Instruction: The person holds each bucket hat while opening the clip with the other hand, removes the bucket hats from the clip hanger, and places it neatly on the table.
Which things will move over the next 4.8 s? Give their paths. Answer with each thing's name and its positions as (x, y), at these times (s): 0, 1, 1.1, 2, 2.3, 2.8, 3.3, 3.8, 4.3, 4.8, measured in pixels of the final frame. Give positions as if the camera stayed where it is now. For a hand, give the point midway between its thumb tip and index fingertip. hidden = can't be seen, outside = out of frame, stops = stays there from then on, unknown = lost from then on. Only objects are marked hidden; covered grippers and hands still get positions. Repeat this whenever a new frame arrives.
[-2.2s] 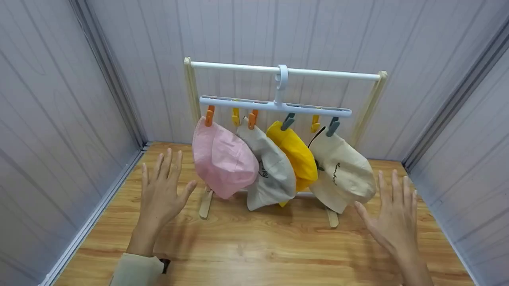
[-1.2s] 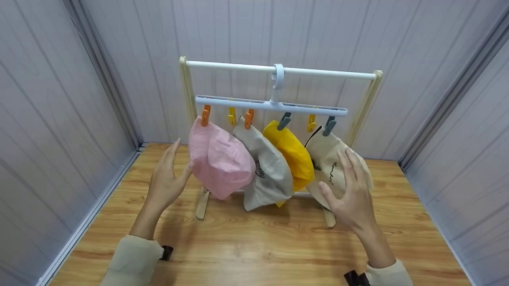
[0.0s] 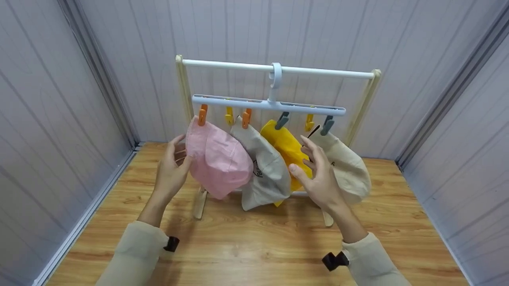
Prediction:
right hand: (293, 149) (244, 133) (241, 132) (218, 130) (214, 131) (206, 126) (202, 118) (199, 113) stops

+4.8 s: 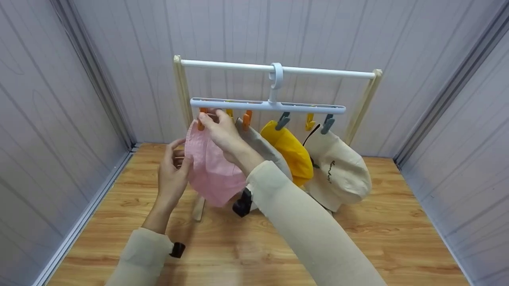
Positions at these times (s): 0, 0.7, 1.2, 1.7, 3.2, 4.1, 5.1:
pink bucket hat: (214, 164) (212, 164) (210, 166) (209, 167) (207, 168) (206, 170) (204, 173)

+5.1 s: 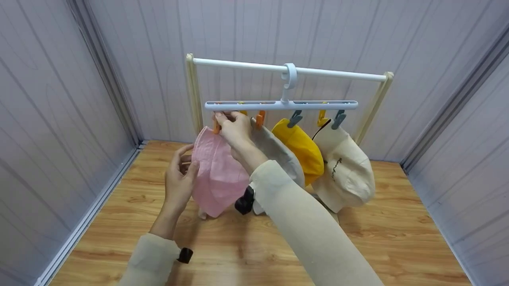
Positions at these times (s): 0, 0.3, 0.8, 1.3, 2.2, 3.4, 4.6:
left hand: (194, 152) (193, 153) (192, 155) (188, 156) stops

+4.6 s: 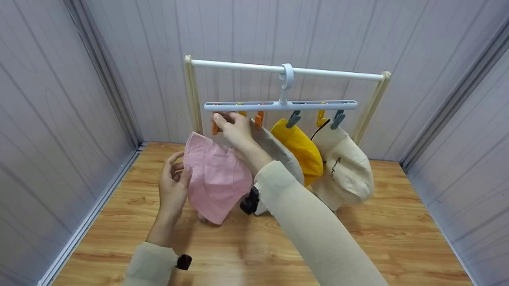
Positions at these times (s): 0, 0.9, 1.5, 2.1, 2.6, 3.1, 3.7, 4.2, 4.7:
right hand: (212, 113) (211, 114) (211, 115) (213, 118) (216, 122) (224, 129) (245, 139) (253, 154) (254, 170)

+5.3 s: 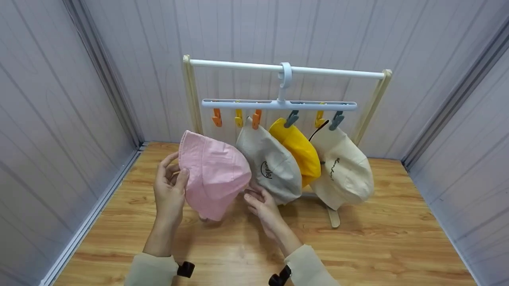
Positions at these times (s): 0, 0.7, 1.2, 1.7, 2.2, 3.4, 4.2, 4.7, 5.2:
pink bucket hat: (212, 174) (214, 175) (212, 178) (208, 181) (201, 187) (187, 201) (176, 210) (165, 216) (166, 216)
left hand: (179, 160) (180, 162) (177, 163) (169, 167) (158, 175) (141, 197) (130, 212) (124, 214) (122, 220)
right hand: (246, 188) (237, 196) (236, 200) (238, 197) (235, 194) (219, 197) (207, 202) (194, 213) (200, 215)

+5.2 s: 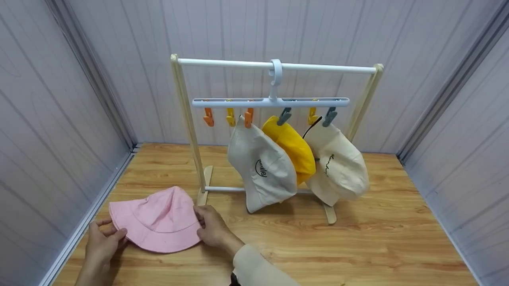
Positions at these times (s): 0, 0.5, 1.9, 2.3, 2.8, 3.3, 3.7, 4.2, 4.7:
left hand: (116, 224) (118, 224) (122, 216) (143, 199) (175, 179) (204, 165) (217, 152) (223, 139) (230, 132)
right hand: (195, 216) (194, 212) (228, 197) (249, 184) (278, 166) (299, 157) stops

